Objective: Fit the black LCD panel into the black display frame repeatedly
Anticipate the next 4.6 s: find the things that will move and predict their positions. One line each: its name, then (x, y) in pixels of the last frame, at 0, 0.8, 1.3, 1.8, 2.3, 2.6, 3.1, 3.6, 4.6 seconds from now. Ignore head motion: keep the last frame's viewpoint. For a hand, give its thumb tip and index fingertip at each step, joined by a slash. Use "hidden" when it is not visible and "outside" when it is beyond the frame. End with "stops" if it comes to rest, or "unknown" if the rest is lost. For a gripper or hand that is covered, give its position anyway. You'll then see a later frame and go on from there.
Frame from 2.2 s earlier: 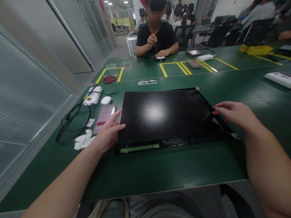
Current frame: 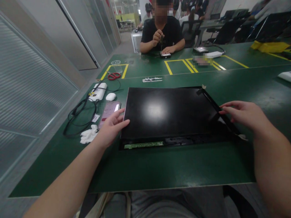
left hand: (131, 121)/(129, 110) (132, 125)/(132, 116) (132, 125)/(132, 116) (131, 125)/(131, 116) (134, 131)/(135, 118) (130, 131)/(133, 124) (130, 140)/(134, 127) (129, 140)/(136, 128) (128, 139)/(138, 122)

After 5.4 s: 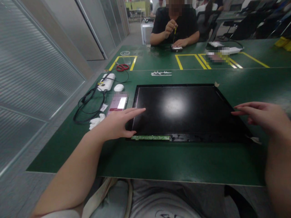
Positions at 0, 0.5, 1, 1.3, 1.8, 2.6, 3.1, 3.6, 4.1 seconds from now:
left hand: (133, 130)/(144, 110) (134, 130)/(144, 109) (134, 130)/(143, 107) (134, 130)/(144, 108) (135, 131)/(142, 110) (134, 131)/(143, 111) (134, 130)/(144, 112) (135, 129)/(143, 112) (134, 119)/(137, 108)
right hand: (237, 109)/(236, 109) (237, 109)/(236, 110) (237, 108)/(236, 109) (237, 109)/(235, 109) (233, 111)/(229, 110) (233, 115)/(226, 109) (234, 115)/(227, 109) (232, 116)/(225, 109) (233, 113)/(229, 107)

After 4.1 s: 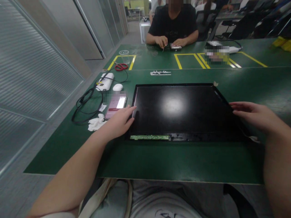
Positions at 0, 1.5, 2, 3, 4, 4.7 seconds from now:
left hand: (134, 118)/(136, 108) (133, 112)/(130, 103) (134, 112)/(132, 105) (135, 112)/(132, 106) (132, 110)/(127, 100) (136, 113)/(140, 101)

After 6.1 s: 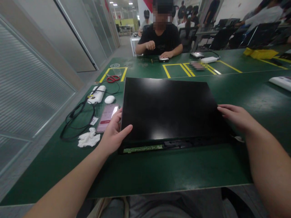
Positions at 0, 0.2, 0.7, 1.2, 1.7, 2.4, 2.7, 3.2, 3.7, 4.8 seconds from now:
black LCD panel: (170, 108) (170, 104) (191, 109) (240, 86) (251, 93) (247, 94) (240, 97) (238, 95) (245, 93) (168, 112)
left hand: (135, 125)/(130, 114) (131, 122)/(126, 112) (123, 114)/(133, 114) (139, 133)/(144, 127) (141, 139)/(148, 137) (141, 139)/(148, 138) (141, 139)/(147, 137) (140, 139)/(147, 137) (141, 139)/(147, 137) (115, 117)/(121, 106)
right hand: (215, 108)/(215, 107) (220, 107)/(220, 103) (255, 98)/(239, 104) (282, 96)/(272, 84) outside/(286, 96) (267, 104)/(269, 104) (260, 107)/(260, 104) (261, 107)/(260, 101) (262, 106)/(269, 101) (224, 106)/(218, 102)

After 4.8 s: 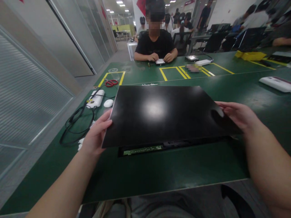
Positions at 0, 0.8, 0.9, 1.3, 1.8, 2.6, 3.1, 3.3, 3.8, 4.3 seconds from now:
left hand: (115, 120)/(120, 109) (120, 122)/(123, 110) (121, 122)/(124, 111) (125, 124)/(126, 112) (128, 124)/(127, 113) (131, 125)/(131, 114) (131, 125)/(129, 115) (131, 125)/(129, 115) (132, 126)/(129, 116) (130, 126)/(127, 117)
right hand: (218, 106)/(213, 103) (215, 108)/(212, 107) (216, 107)/(213, 107) (215, 106)/(212, 108) (213, 107)/(211, 109) (212, 110)/(211, 111) (212, 110)/(210, 112) (214, 110)/(211, 111) (213, 113)/(212, 108) (214, 116)/(210, 110)

